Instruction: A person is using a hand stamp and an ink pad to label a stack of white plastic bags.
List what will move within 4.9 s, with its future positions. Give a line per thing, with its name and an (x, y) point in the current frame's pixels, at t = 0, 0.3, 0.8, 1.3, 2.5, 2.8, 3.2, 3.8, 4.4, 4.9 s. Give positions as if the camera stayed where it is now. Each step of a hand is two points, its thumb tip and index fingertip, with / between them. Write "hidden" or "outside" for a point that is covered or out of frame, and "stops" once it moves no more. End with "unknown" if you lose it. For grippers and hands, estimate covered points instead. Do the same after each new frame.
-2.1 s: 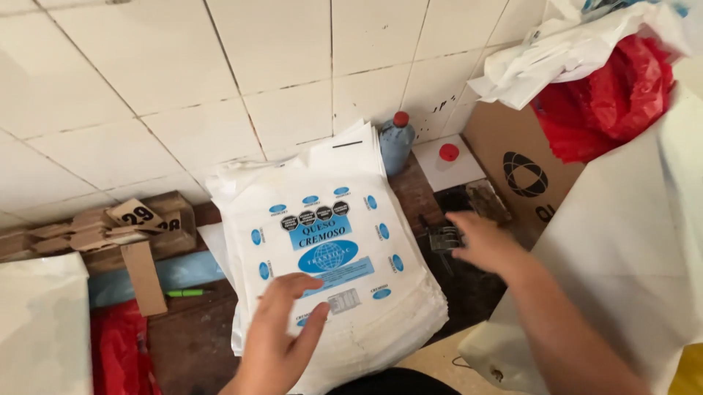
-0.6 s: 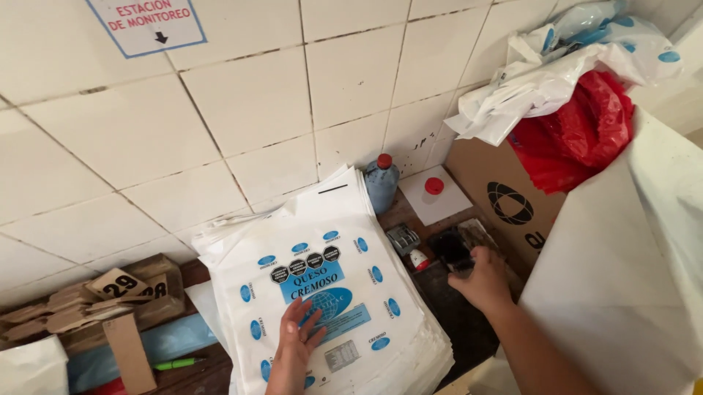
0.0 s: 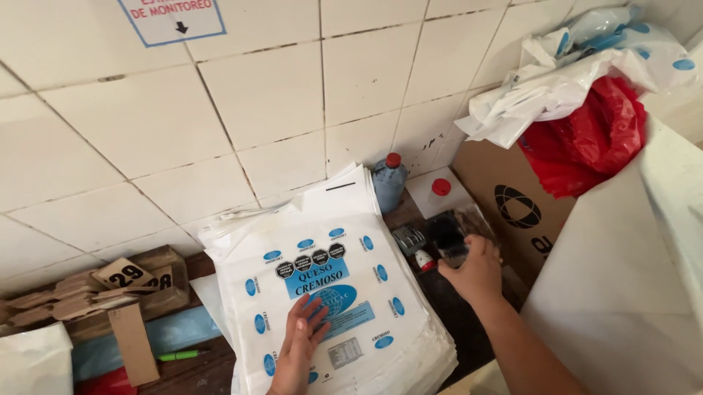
blue-grey ink bottle: (389, 185) (389, 185) (389, 185) (389, 185) (403, 175) (395, 265) (392, 283) (407, 315) (404, 298) (398, 307)
red bottle cap with applicator stick: (393, 160) (393, 160) (393, 160) (393, 160) (418, 164) (412, 223) (418, 261) (428, 287) (436, 278) (431, 290)
black-stained ink pad: (457, 233) (454, 236) (450, 233) (452, 231) (466, 250) stops
left hand: (298, 314)/(308, 296) (302, 314)/(310, 297) (304, 314)/(311, 297) (306, 314)/(311, 297) (310, 312)/(312, 297) (379, 324)/(341, 263) (408, 308)/(375, 259) (421, 357)/(411, 288) (411, 328)/(395, 271) (406, 340)/(391, 279)
right hand: (440, 265)/(465, 243) (438, 266)/(462, 245) (436, 263)/(459, 237) (440, 259)/(463, 236) (392, 187)/(419, 155) (390, 271)/(408, 212) (405, 272)/(420, 265) (417, 297)/(429, 293) (430, 291)/(441, 290) (424, 305)/(432, 301)

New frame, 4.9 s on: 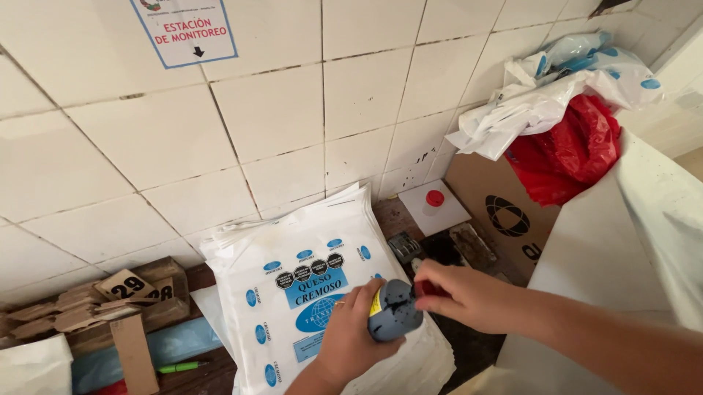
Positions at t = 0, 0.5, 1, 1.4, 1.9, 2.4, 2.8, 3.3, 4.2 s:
blue-grey ink bottle: (393, 311) (390, 317) (384, 318) (372, 319) (374, 320) (371, 322) (374, 321) (414, 315) (452, 305)
red bottle cap with applicator stick: (424, 290) (419, 296) (429, 283) (464, 268) (458, 282) (480, 271) (464, 281) (526, 273) (590, 274)
left hand: (402, 341)/(386, 282) (401, 350)/(385, 289) (396, 351)/(376, 292) (387, 348)/(360, 293) (389, 350)/(361, 295) (385, 351)/(356, 295) (388, 351)/(359, 297) (428, 345)/(404, 288) (467, 331)/(448, 276)
right hand: (417, 304)/(425, 300) (418, 310)/(415, 301) (430, 299)/(416, 283) (463, 285)/(448, 263) (467, 293)/(444, 277) (490, 286)/(466, 265) (467, 300)/(448, 271) (521, 296)/(521, 260) (599, 287)/(586, 260)

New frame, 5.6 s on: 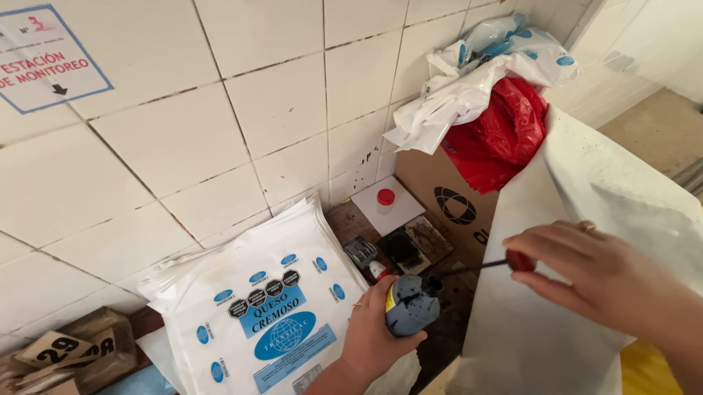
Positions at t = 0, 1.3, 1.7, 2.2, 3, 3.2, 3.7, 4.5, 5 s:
blue-grey ink bottle: (411, 306) (408, 307) (408, 308) (407, 302) (403, 299) (402, 301) (401, 301) (393, 301) (355, 310)
red bottle cap with applicator stick: (520, 260) (514, 273) (517, 265) (499, 271) (495, 275) (510, 265) (497, 275) (497, 252) (454, 229)
left hand: (424, 334)/(396, 278) (422, 335)/(393, 280) (420, 336)/(393, 280) (418, 331)/(394, 276) (414, 331)/(389, 275) (414, 330)/(388, 276) (414, 330)/(386, 274) (406, 329)/(378, 276) (376, 337)/(339, 286)
right hand: (520, 279)/(509, 249) (518, 294)/(504, 261) (518, 284)/(508, 252) (507, 294)/(490, 255) (497, 296)/(488, 261) (512, 281)/(505, 251) (499, 293)/(486, 260) (497, 270)/(490, 240) (451, 238)/(445, 225)

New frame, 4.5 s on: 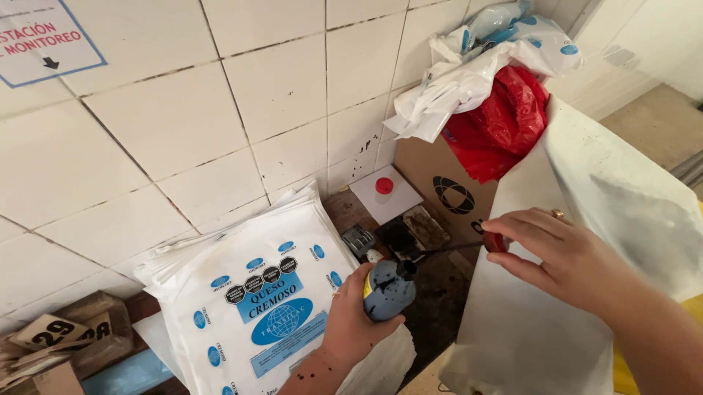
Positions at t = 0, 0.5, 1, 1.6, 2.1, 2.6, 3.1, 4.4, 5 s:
blue-grey ink bottle: (389, 290) (350, 297) (340, 314) (341, 312) (340, 311) (342, 308) (346, 307) (365, 310) (360, 308)
red bottle cap with applicator stick: (494, 240) (450, 218) (410, 204) (420, 205) (418, 207) (411, 213) (417, 201) (385, 291) (380, 284)
left hand: (401, 316)/(375, 264) (372, 324)/(335, 274) (364, 335)/(322, 284) (365, 333)/(325, 284) (363, 331)/(322, 283) (366, 330)/(325, 281) (369, 328)/(329, 280) (382, 340)/(348, 283) (374, 330)/(340, 284)
right hand: (493, 258)/(487, 228) (448, 228)/(442, 215) (405, 210)/(406, 202) (414, 211)/(414, 199) (413, 214)/(413, 206) (411, 219)/(411, 214) (413, 208)/(414, 203) (396, 296)/(373, 287) (381, 298)/(379, 283)

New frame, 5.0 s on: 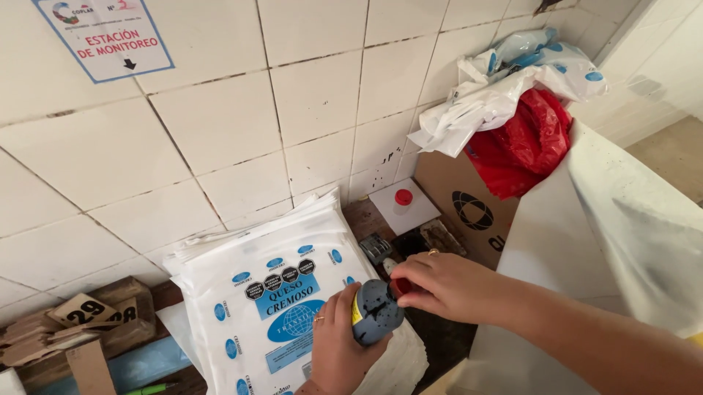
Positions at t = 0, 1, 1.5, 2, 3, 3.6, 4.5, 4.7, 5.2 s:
blue-grey ink bottle: (377, 312) (379, 318) (384, 319) (390, 307) (361, 209) stops
red bottle cap with applicator stick: (400, 287) (406, 304) (408, 306) (416, 287) (368, 191) stops
hand stamp with white and red handle: (379, 252) (379, 252) (379, 252) (379, 252) (379, 252) (373, 255) (378, 334) (378, 340) (390, 347)
left hand: (390, 334)/(359, 286) (387, 344)/(366, 290) (392, 348)/(373, 291) (395, 345)/(372, 284) (328, 383)/(303, 339) (329, 382)/(309, 343) (374, 352)/(365, 321) (375, 358)/(368, 329) (388, 367)/(368, 342)
right hand: (400, 301)/(398, 286) (414, 315)/(393, 291) (417, 317)/(403, 299) (420, 301)/(406, 281) (347, 223)/(373, 187) (366, 270)/(374, 246) (401, 326)/(387, 320) (406, 329)/(381, 314) (389, 332)/(362, 348)

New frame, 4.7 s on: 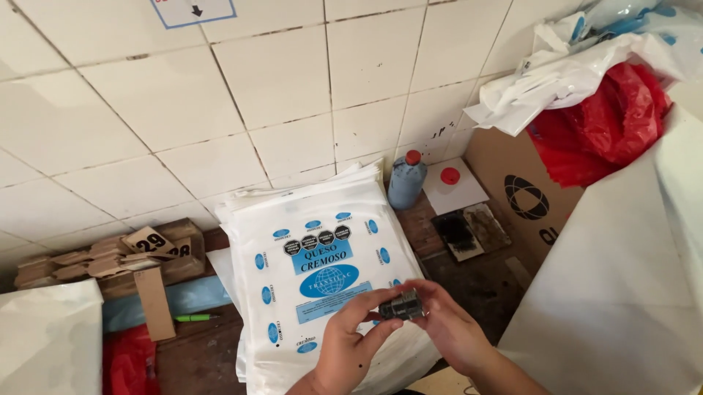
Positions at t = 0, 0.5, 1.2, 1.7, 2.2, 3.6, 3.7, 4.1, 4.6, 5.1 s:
hand stamp with white and red handle: (403, 306) (415, 315) (398, 327) (401, 332) (411, 324) (408, 314) (409, 315) (417, 318) (396, 326) (458, 208)
left hand: (398, 320)/(394, 291) (410, 330)/(393, 304) (392, 308)/(394, 303) (395, 311)/(397, 305) (407, 307)/(409, 299) (400, 326)/(405, 305) (400, 327)/(406, 306) (397, 328)/(406, 310) (380, 341)/(380, 317) (318, 375)/(321, 350)
right hand: (433, 300)/(410, 283) (416, 301)/(387, 312) (408, 333)/(403, 314) (408, 333)/(409, 324) (421, 325)/(414, 323) (420, 328)/(414, 298) (422, 329)/(414, 297) (424, 328)/(416, 297) (409, 338)/(414, 312) (462, 220)/(477, 200)

